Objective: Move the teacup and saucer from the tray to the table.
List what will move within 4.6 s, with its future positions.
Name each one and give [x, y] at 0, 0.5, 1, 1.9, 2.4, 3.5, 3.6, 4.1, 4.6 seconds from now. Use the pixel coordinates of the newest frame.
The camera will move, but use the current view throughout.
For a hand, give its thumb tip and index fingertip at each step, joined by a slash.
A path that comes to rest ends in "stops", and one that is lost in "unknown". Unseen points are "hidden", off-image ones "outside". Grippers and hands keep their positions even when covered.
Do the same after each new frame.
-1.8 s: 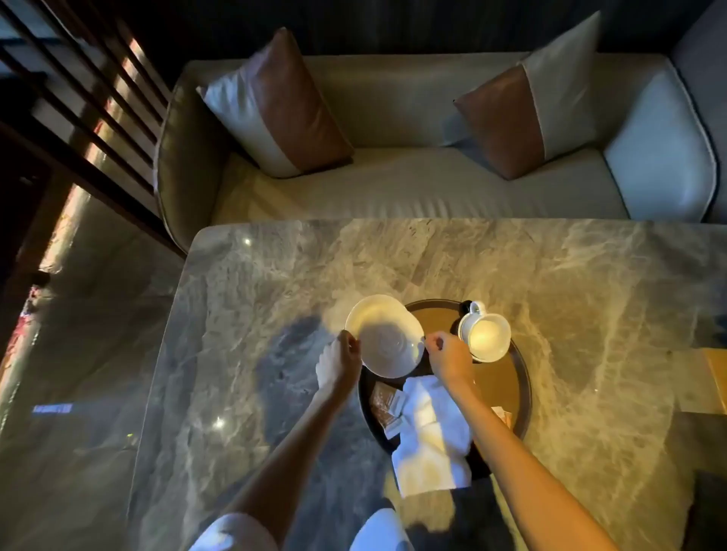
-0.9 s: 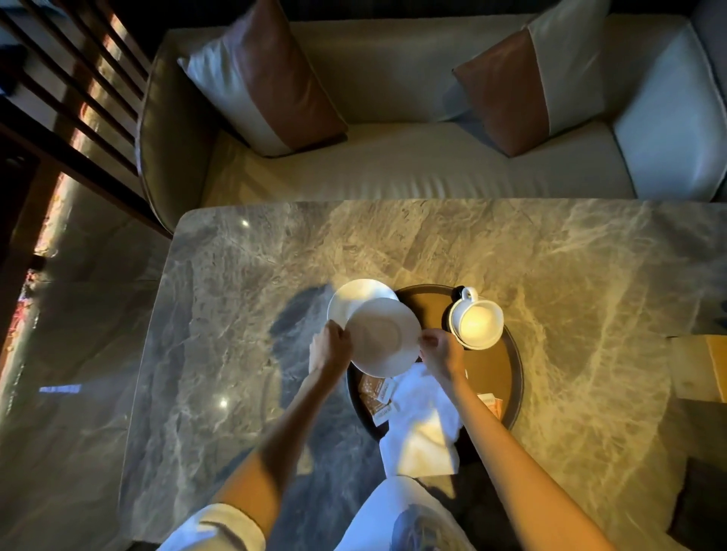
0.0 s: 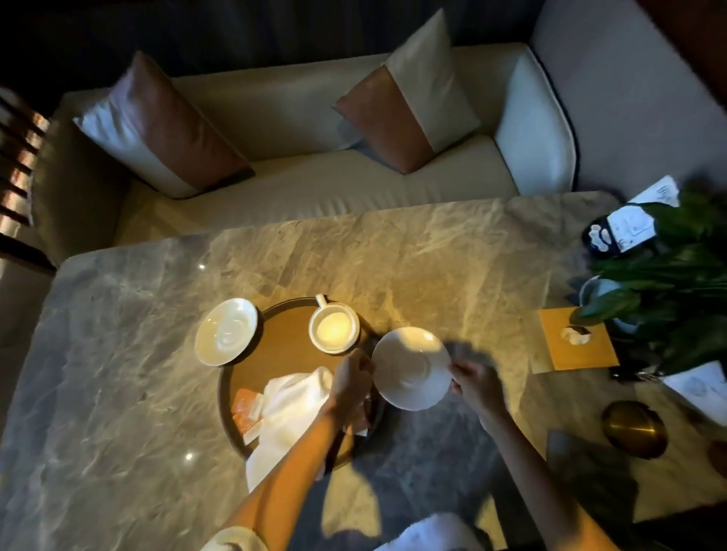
small white saucer: [411, 368] [435, 348] stops
white teacup: [334, 328] [334, 328] [334, 328] [333, 329] [352, 315] [442, 344] stops
left hand: [366, 371]/[371, 371] [398, 349]/[400, 353] [402, 348]/[399, 349] [314, 334]/[306, 335] [329, 321]/[329, 321] [425, 342]/[422, 348] [425, 346]/[422, 351] [450, 370]/[432, 337] [446, 373]/[428, 339]
right hand: [447, 366]/[443, 368] [470, 348]/[467, 348] [471, 348]/[472, 347] [352, 317]/[354, 312] [375, 309]/[374, 304] [464, 342]/[461, 355] [464, 342]/[460, 355] [452, 368]/[463, 334] [453, 370]/[466, 337]

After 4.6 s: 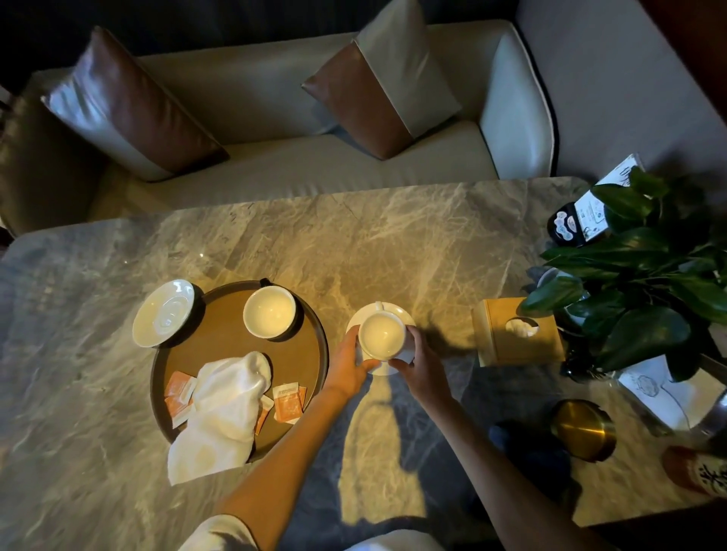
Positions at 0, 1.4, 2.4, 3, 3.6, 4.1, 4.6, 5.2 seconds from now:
large deep white saucer: [164, 314] [164, 314] [158, 316] [254, 397] [361, 431] [370, 425] [384, 428] [382, 431]
left hand: [381, 362]/[367, 327] [213, 330]/[223, 346] [118, 350]/[111, 350] [206, 448]/[198, 466] [321, 472]/[327, 483] [336, 468]/[335, 470] [354, 472]/[354, 486] [305, 427]/[301, 449]
right hand: [389, 359]/[408, 325] [264, 324]/[267, 330] [184, 324]/[189, 331] [295, 416]/[286, 440] [402, 458]/[401, 474] [410, 444]/[408, 464] [425, 448]/[431, 468] [381, 401]/[378, 403]

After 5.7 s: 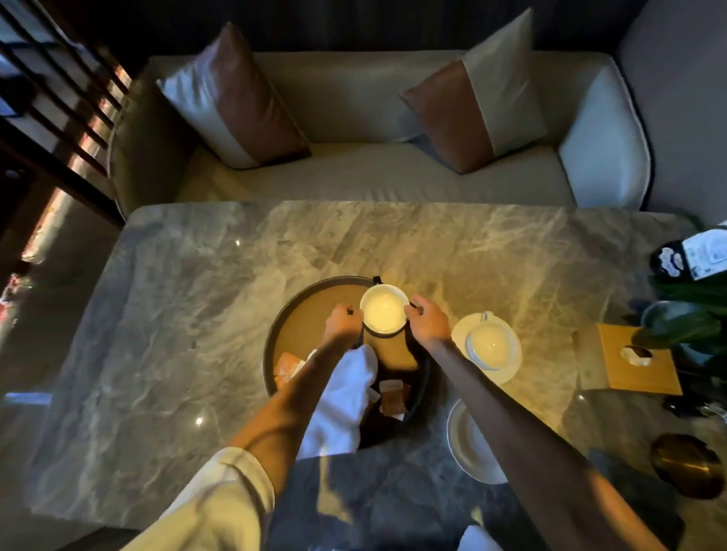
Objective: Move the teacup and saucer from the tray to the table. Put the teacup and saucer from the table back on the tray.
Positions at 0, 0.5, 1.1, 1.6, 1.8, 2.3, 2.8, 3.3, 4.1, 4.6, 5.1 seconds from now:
small white saucer: [486, 350] [486, 350] [486, 350] [486, 350] [486, 350] [486, 350] [486, 350] [485, 349] [483, 342] [366, 316] [312, 323]
white teacup: [491, 345] [491, 345] [491, 345] [491, 345] [491, 345] [491, 345] [491, 345] [492, 344] [489, 336] [365, 309] [308, 317]
black-handled cup with white interior: [384, 310] [385, 310] [459, 396] [498, 448] [498, 447] [500, 447] [500, 437] stops
left hand: [359, 314]/[359, 320] [364, 320]/[361, 303] [437, 411]/[445, 387] unknown
right hand: [407, 306]/[412, 297] [410, 315]/[411, 300] [485, 412]/[480, 391] [523, 464]/[519, 441] [523, 463]/[519, 440] [517, 464]/[518, 444] [537, 431]/[533, 429] [523, 353]/[523, 344] [520, 344]/[517, 336] [404, 318]/[399, 310] [346, 320]/[348, 315]

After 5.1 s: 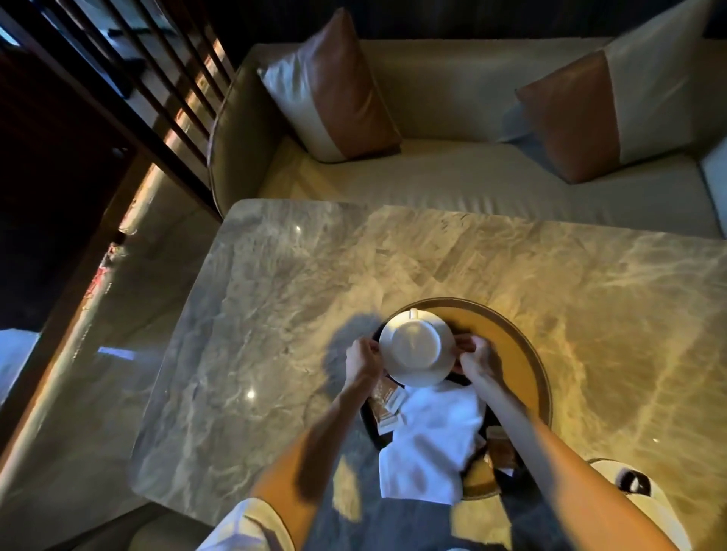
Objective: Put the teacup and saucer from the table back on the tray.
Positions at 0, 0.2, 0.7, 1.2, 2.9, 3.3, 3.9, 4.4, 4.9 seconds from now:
large deep white saucer: [630, 500] [630, 500] [630, 500] [630, 500] [597, 470] [505, 369] [498, 360] stops
black-handled cup with white interior: [652, 516] [652, 516] [652, 516] [652, 516] [617, 485] [512, 365] stops
left hand: [376, 359]/[386, 363] [378, 360]/[388, 362] [374, 358]/[387, 357] [384, 366]/[379, 355] [554, 474]/[548, 459] unknown
right hand: [460, 354]/[458, 345] [461, 353]/[461, 346] [454, 353]/[452, 346] [448, 370]/[454, 367] [658, 491]/[646, 470] [560, 375]/[550, 365] [551, 365]/[544, 352] [555, 370]/[549, 355] [546, 359]/[543, 349]

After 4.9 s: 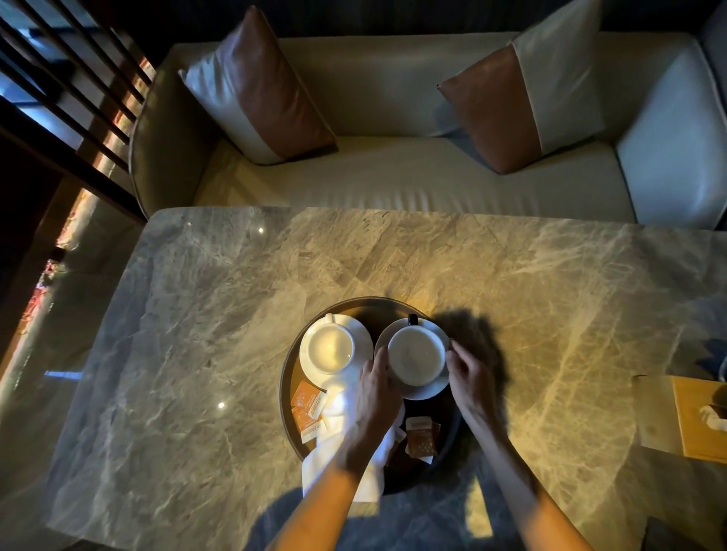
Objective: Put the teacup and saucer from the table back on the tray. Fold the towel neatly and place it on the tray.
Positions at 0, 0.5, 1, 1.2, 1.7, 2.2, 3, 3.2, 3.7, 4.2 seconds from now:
white towel: [341, 445] [341, 445] [341, 445] [341, 445] [341, 445] [341, 445] [341, 445] [349, 445] [349, 455] [378, 478]
left hand: [392, 374]/[392, 344] [397, 382]/[394, 352] [394, 383]/[394, 348] [393, 383]/[393, 350] [393, 382]/[391, 356] [386, 391]/[385, 393] [331, 425]/[340, 413] [317, 423]/[320, 409] [338, 445]/[327, 425] [358, 488]/[345, 477]
right hand: [451, 350]/[452, 340] [451, 359]/[451, 356] [452, 360]/[453, 357] [453, 360]/[454, 355] [453, 361]/[456, 355] [441, 393]/[437, 393] [418, 406]/[415, 407] [366, 409]/[360, 403] [357, 428]/[357, 421] [408, 465]/[408, 467]

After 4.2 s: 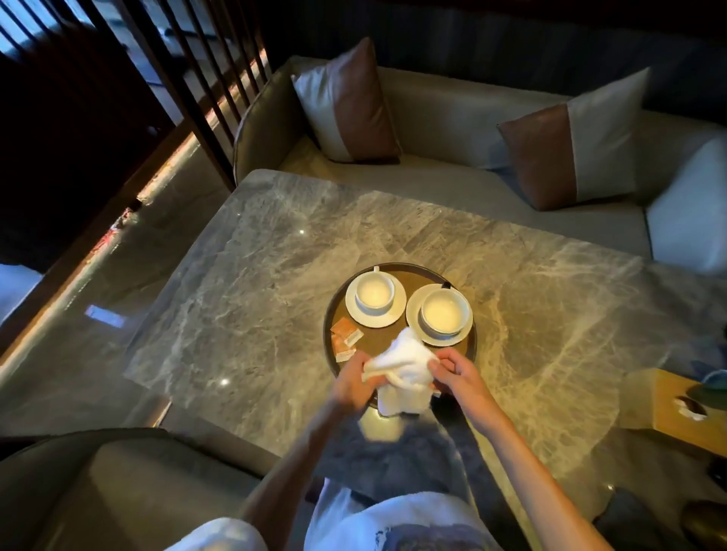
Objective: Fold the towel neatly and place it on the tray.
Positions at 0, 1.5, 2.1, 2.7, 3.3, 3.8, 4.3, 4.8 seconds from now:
white towel: [402, 371] [330, 387] [330, 387] [360, 354] [656, 190] outside outside [595, 8]
orange and white sachets: [345, 337] [347, 339] [415, 360] hidden hidden hidden hidden hidden
left hand: [384, 378]/[375, 369] [341, 343]/[344, 321] [337, 338]/[344, 336] [382, 296]/[374, 299] [611, 80]/[585, 75] outside outside outside
right hand: [428, 364]/[428, 365] [360, 341]/[361, 348] [408, 358]/[412, 364] [359, 334]/[352, 322] [641, 119]/[648, 68] outside unknown

